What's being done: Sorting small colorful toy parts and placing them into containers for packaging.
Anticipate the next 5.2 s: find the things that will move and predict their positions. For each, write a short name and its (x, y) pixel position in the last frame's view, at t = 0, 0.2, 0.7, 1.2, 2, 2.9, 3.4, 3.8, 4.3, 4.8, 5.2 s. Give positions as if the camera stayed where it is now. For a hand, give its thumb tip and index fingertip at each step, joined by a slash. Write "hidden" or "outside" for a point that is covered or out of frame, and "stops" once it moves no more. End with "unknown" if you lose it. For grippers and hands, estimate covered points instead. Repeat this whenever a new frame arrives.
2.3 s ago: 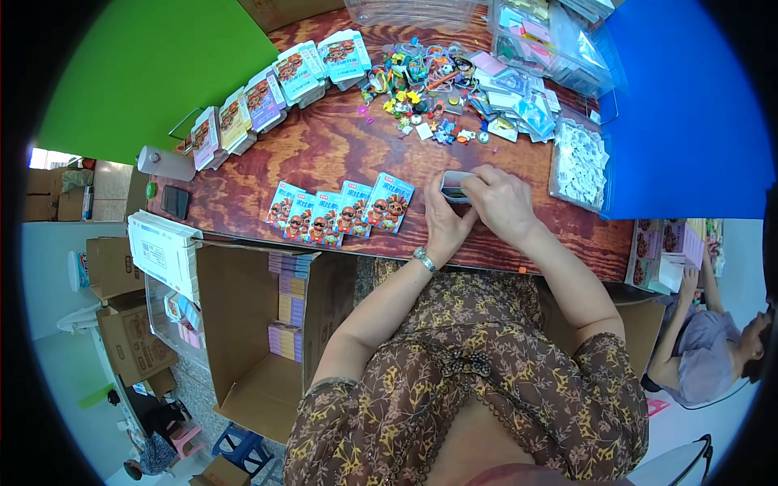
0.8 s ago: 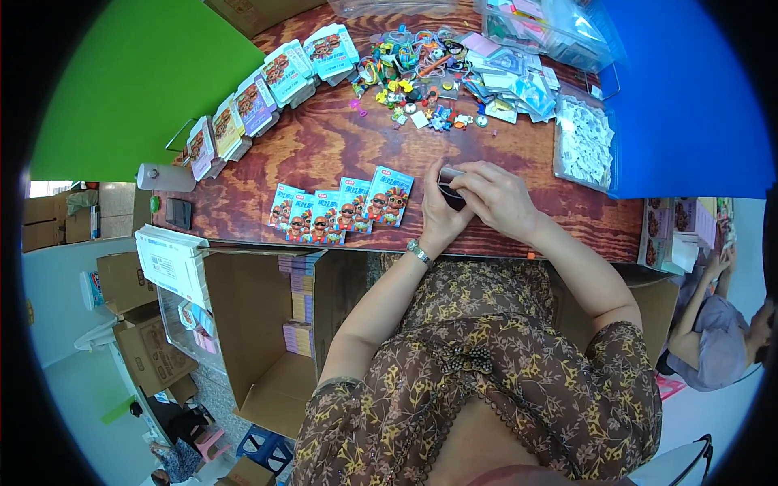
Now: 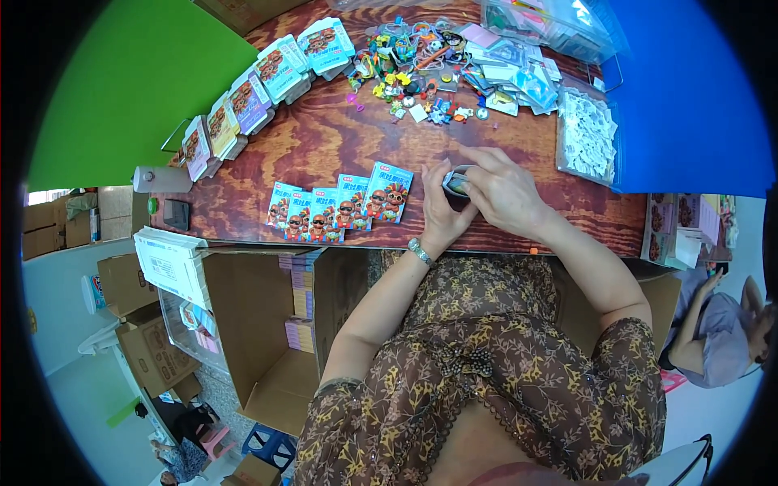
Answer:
left hand: (476, 199)/(446, 162) (476, 199)/(447, 164) (470, 203)/(441, 165) (463, 207)/(436, 164) (458, 212)/(440, 168) (461, 209)/(435, 170) (468, 204)/(435, 165) (472, 202)/(437, 166) (447, 199)/(445, 183) (448, 195)/(443, 182) (449, 194)/(440, 179)
right hand: (469, 189)/(470, 182) (466, 184)/(470, 174) (476, 187)/(481, 179) (479, 190)/(482, 181) (477, 202)/(470, 190) (470, 216)/(468, 180) (471, 205)/(460, 174) (476, 197)/(476, 176) (482, 182)/(468, 165) (475, 192)/(468, 183) (469, 187)/(458, 175)

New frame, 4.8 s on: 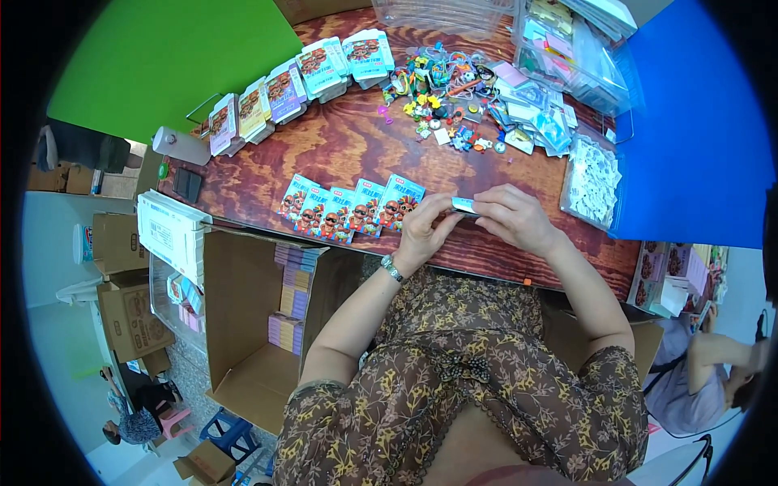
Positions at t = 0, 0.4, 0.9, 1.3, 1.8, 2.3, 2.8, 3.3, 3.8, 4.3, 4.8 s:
blue cartoon toy box: (464, 205) (463, 204) (463, 204) (461, 203) (470, 207) (469, 205) (468, 197) (417, 206) (405, 218) (395, 227) (323, 215)
bunch of five blue cartoon toy boxes: (351, 208) (351, 208) (351, 208) (351, 208) (351, 208) (351, 208) (351, 208) (347, 209) (357, 215) (352, 214) (283, 206)
left hand: (458, 216)/(456, 204) (459, 215)/(453, 200) (457, 214)/(453, 199) (459, 214)/(453, 200) (458, 215)/(459, 203) (457, 216)/(461, 205) (429, 209)/(430, 194) (309, 202)/(289, 193) (368, 240)/(327, 196) (359, 243)/(327, 196) (287, 213)/(277, 194)
right hand: (484, 217)/(479, 207) (479, 211)/(472, 199) (483, 213)/(468, 196) (485, 216)/(466, 200) (491, 217)/(480, 200) (493, 216)/(488, 206) (481, 206)/(477, 185) (420, 208)/(424, 172) (415, 220)/(409, 174) (406, 238)/(386, 174) (338, 227)/(311, 174)

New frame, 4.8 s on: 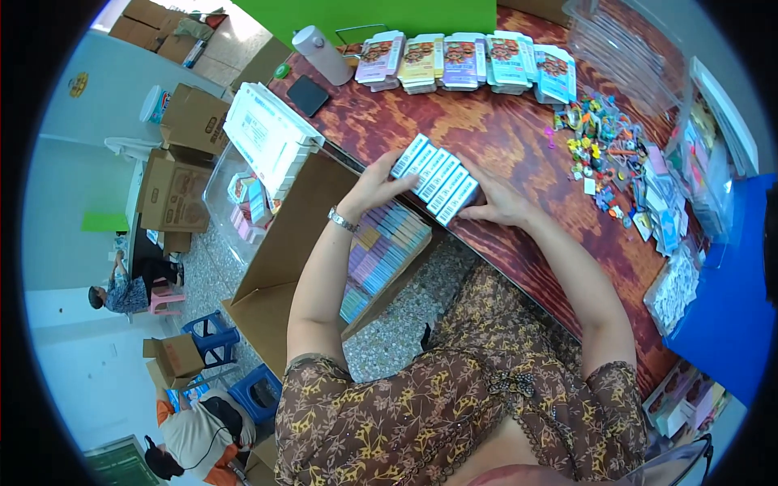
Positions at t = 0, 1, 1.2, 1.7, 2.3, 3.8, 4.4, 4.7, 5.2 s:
blue cartoon toy box: (458, 202) (421, 180) stops
bunch of five blue cartoon toy boxes: (428, 174) (399, 161) (396, 162) (388, 154) stops
stack of flat mint cartons: (508, 60) (508, 60) (508, 60) (508, 60) (503, 54) (509, 21) (556, 192) (551, 187) (541, 181)
left hand: (418, 180)/(411, 155) (396, 137)/(391, 117) (401, 132)/(395, 117) (502, 77)/(486, 70) (522, 96)/(510, 60) (481, 57)/(487, 24) (531, 233)/(550, 207) (546, 224)/(535, 168) (548, 218)/(520, 158)
right hand: (461, 219)/(458, 155) (421, 169)/(426, 126) (433, 158)/(434, 126) (496, 184)/(497, 156) (517, 190)/(521, 167) (524, 182)/(525, 164) (560, 195)/(559, 186) (552, 200)/(561, 198) (568, 209)/(567, 207)

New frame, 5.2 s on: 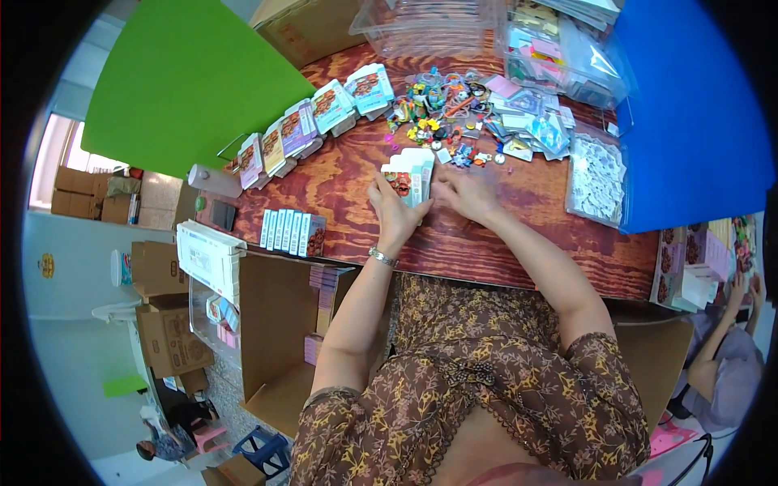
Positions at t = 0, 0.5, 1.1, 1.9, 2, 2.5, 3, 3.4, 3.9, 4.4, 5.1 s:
mint cartoon toy box: (412, 179) (419, 209) (449, 202) (465, 209) (456, 204) (445, 203) (452, 209) (441, 212) (443, 214) (445, 216) (520, 208)
left hand: (430, 204)/(377, 174) (445, 238)/(400, 199) (466, 233)/(424, 195) (486, 241)/(456, 196) (484, 234)/(451, 191) (487, 221)/(456, 193) (491, 227)/(472, 199) (496, 227)/(466, 192) (492, 226)/(463, 189) (495, 229)/(462, 189) (440, 185)/(396, 159)
right hand: (436, 186)/(441, 185) (484, 167)/(485, 160) (465, 158)/(461, 150) (492, 150)/(490, 137) (482, 136)/(479, 114) (482, 223)/(479, 203) (503, 216)/(497, 201) (490, 213)/(488, 202) (492, 219)/(486, 203) (504, 225)/(499, 197) (549, 185)/(544, 163)

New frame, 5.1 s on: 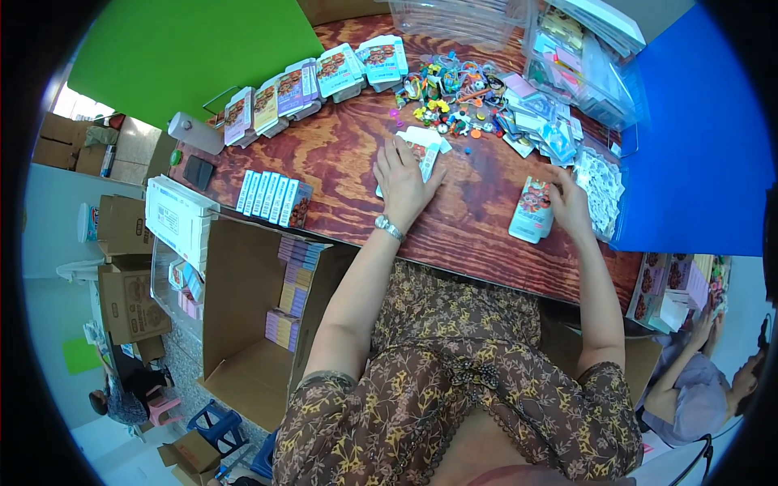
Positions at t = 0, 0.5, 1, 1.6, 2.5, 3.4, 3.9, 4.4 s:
mint cartoon toy box: (534, 209) (547, 221) stops
mint cartoon toy box: hidden (423, 155) (471, 194) (475, 202) (470, 207) (477, 205) (549, 207) (558, 204)
left hand: (441, 170)/(401, 136) (438, 176)/(388, 137) (469, 210)/(455, 174) (479, 218)/(471, 182) (482, 225)/(454, 178) (481, 222)/(457, 176) (434, 174)/(393, 137) (462, 198)/(423, 152)
right hand: (549, 190)/(547, 168) (496, 193)/(495, 166) (478, 212)/(474, 191) (491, 197)/(484, 187) (486, 212)/(481, 196) (487, 220)/(494, 191) (562, 179)/(560, 159) (478, 203)/(476, 180)

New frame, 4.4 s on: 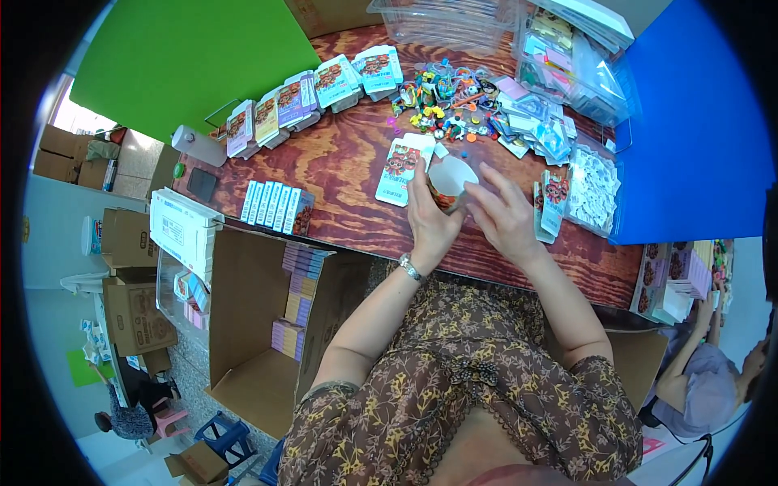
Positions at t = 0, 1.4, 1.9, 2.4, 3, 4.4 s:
mint cartoon toy box: (449, 183) (465, 207) (466, 209) (507, 215) (515, 198) (515, 198)
mint cartoon toy box: hidden hidden hidden hidden (434, 175) (466, 209)
left hand: (459, 202)/(419, 159) (465, 227)/(446, 181) (475, 228)/(446, 182) (432, 173)/(390, 143) (448, 195)/(398, 155) (476, 229)/(449, 187)
right hand: (475, 205)/(471, 183) (485, 215)/(480, 198) (484, 221)/(480, 200) (505, 188)/(505, 161) (464, 204)/(460, 178) (478, 211)/(478, 200)

